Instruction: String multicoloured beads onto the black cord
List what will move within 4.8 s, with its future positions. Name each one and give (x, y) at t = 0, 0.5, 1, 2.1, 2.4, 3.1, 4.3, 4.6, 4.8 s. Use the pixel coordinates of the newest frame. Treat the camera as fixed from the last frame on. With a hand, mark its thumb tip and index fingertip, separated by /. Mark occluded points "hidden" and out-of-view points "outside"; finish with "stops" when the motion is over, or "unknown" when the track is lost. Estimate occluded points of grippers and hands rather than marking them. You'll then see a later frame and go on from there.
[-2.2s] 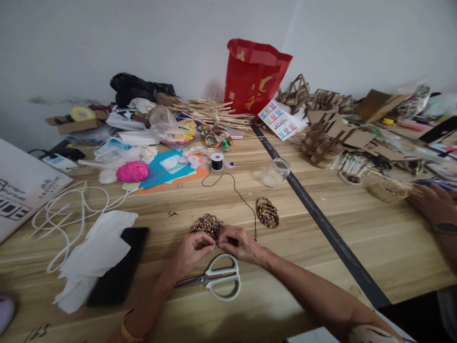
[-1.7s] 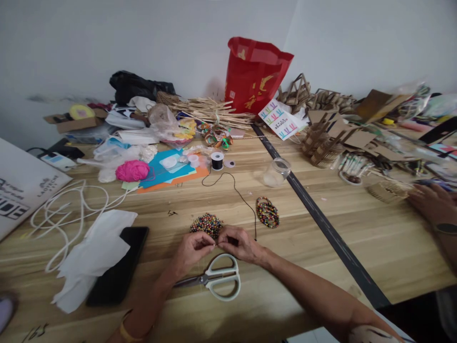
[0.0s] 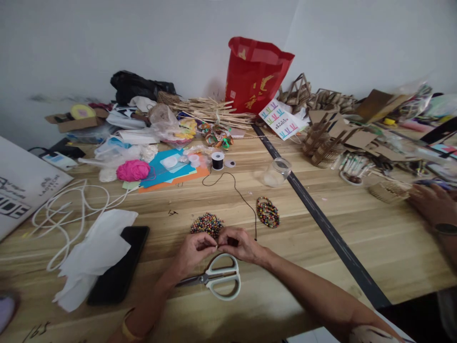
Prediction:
left hand: (218, 249)/(217, 249) (217, 248)/(216, 250) (217, 248)/(216, 250) (215, 245)/(214, 248) (213, 243)/(213, 247) (204, 241)/(209, 244) (209, 238)/(213, 241) (209, 237)/(212, 241) (204, 235)/(208, 238)
right hand: (217, 251)/(220, 249) (217, 251)/(218, 250) (219, 251)/(219, 251) (218, 248)/(219, 246) (220, 244)/(220, 246) (222, 240)/(222, 242) (220, 239)/(222, 241) (220, 237)/(222, 239) (219, 235)/(223, 239)

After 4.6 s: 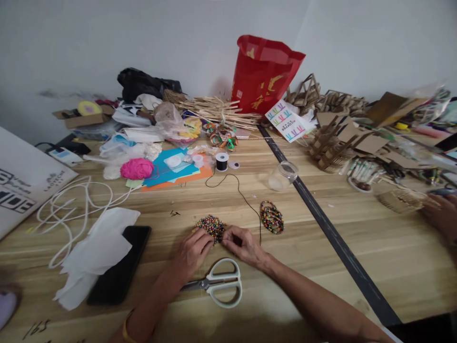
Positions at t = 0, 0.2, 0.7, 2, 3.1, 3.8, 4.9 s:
left hand: (211, 241)/(214, 245) (206, 239)/(210, 243) (211, 242)/(215, 244) (215, 248)/(218, 250) stops
right hand: (223, 242)/(224, 244) (221, 240)/(225, 243) (225, 240)/(228, 244) (222, 250)/(225, 253) stops

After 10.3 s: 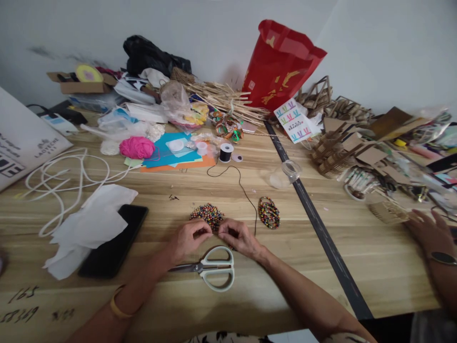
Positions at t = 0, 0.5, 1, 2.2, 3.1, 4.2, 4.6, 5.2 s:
left hand: (210, 232)/(210, 237) (208, 229)/(209, 233) (213, 231)/(214, 236) (207, 227)/(208, 232) (212, 230)/(213, 232) stops
right hand: (219, 236)/(220, 238) (222, 227)/(224, 230) (222, 228)/(224, 230) (222, 229)/(224, 230) (222, 228)/(224, 230) (222, 234)/(225, 236) stops

